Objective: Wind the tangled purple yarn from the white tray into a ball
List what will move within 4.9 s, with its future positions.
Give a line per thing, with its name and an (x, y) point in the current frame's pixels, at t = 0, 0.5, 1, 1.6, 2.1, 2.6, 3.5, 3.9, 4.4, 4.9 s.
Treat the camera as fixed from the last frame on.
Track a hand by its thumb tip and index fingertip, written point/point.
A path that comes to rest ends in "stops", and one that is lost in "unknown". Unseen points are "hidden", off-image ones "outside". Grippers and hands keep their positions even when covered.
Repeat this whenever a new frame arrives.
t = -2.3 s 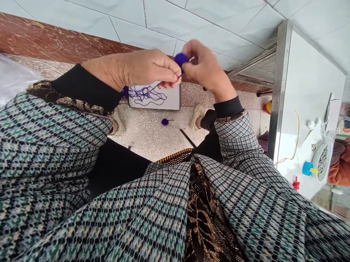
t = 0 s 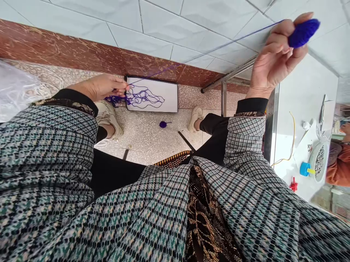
purple yarn ball: (304, 33) (347, 56) (232, 63) (203, 70) (200, 71) (194, 70) (195, 62) (180, 68) (179, 68) (181, 75)
loose tangled purple yarn: hidden hidden (122, 93) (136, 98) (139, 96) (141, 99) (140, 98) (142, 101) (142, 100) (140, 99)
right hand: (287, 45)/(277, 32) (328, 68)/(306, 82) (226, 63)/(222, 58) (201, 70)/(183, 51) (198, 72)/(188, 58) (189, 70)/(184, 62) (188, 60)/(184, 49) (177, 77)/(181, 65) (174, 77)/(180, 66) (179, 80)/(184, 70)

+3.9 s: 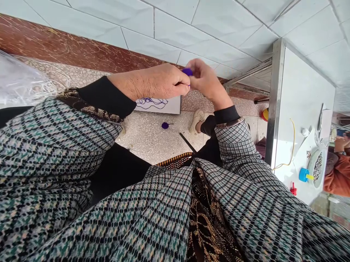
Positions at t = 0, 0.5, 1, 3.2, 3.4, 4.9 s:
purple yarn ball: (187, 73) (186, 72) (188, 79) (182, 74) (189, 66) (186, 60)
loose tangled purple yarn: (150, 103) (149, 101) (148, 101) (151, 101) (151, 100) (126, 89)
left hand: (185, 89)/(177, 95) (182, 88)/(173, 92) (191, 93)/(173, 98) (168, 75)/(179, 67) (171, 70)/(179, 69) (172, 84)/(174, 91)
right hand: (184, 81)/(188, 70) (181, 81)/(187, 71) (185, 84)/(190, 74) (177, 74)/(176, 65) (181, 62)/(184, 59) (178, 66)/(185, 56)

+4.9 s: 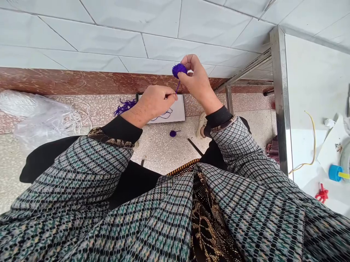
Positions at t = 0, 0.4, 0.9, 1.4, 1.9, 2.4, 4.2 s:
purple yarn ball: (179, 71) (180, 88) (179, 68) (195, 66) (193, 62) (190, 85) (239, 52)
loose tangled purple yarn: (131, 108) (160, 114) (154, 113) (150, 113) (150, 113) (150, 112) (142, 112)
left hand: (171, 95)/(174, 102) (166, 91)/(168, 102) (177, 87)/(169, 96) (167, 98)/(166, 106) (170, 100)/(165, 107) (167, 97)/(165, 107) (137, 103)/(140, 102)
right hand: (174, 78)/(178, 67) (184, 91)/(177, 87) (171, 71)/(173, 68) (181, 73)/(184, 66) (179, 70)/(185, 65) (182, 89)/(185, 80) (234, 60)/(230, 49)

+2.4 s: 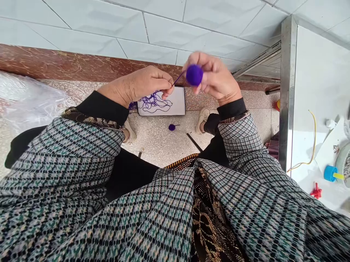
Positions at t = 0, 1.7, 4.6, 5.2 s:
purple yarn ball: (194, 75) (249, 41) (253, 31) (190, 73)
loose tangled purple yarn: (150, 103) (141, 103) (156, 104) (161, 109)
left hand: (168, 88)/(166, 98) (136, 92)/(139, 93) (156, 95)/(157, 92) (180, 84)/(184, 90)
right hand: (186, 78)/(189, 70) (244, 49)/(239, 38) (245, 32)/(254, 34) (184, 80)/(193, 70)

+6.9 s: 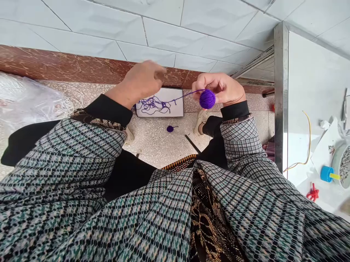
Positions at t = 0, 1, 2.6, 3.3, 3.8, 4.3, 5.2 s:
purple yarn ball: (207, 100) (183, 66) outside (192, 64) outside (339, 25) (192, 39)
loose tangled purple yarn: (150, 105) (152, 109) (141, 104) (143, 110) (140, 108) (137, 105) (146, 106)
left hand: (164, 83)/(169, 77) (181, 101)/(175, 106) (147, 106)/(143, 103) (184, 69)/(182, 72) (143, 92)/(135, 103) unknown
right hand: (212, 105)/(203, 94) (180, 71)/(186, 63) outside (187, 63)/(184, 61) (344, 19)/outside outside/(215, 10) (189, 40)/(189, 43)

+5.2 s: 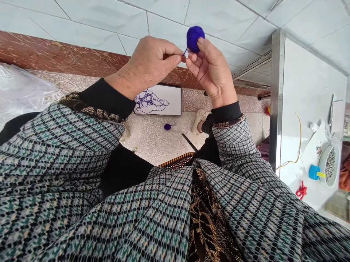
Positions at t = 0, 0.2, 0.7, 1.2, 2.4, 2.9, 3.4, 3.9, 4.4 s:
purple yarn ball: (195, 39) (196, 40) (205, 44) (181, 78) (198, 86) (274, 35) (268, 55) (207, 33) (192, 75)
loose tangled purple yarn: (148, 101) (148, 101) (150, 102) (148, 101) (146, 100) (148, 103) (140, 102) (157, 108) (147, 104)
left hand: (179, 58)/(184, 69) (182, 61)/(186, 65) (183, 70)/(181, 79) (177, 65)/(172, 74) (174, 83)/(170, 91) (167, 89)/(165, 92) (142, 96)/(135, 96) (193, 68)/(194, 72) (174, 68)/(166, 77)
right hand: (193, 39)/(193, 42) (193, 37)/(198, 42) (201, 43)/(205, 39) (175, 79)/(182, 75) (195, 93)/(191, 76) (252, 63)/(237, 57) (267, 60)/(252, 50) (203, 39)/(205, 24) (189, 83)/(190, 68)

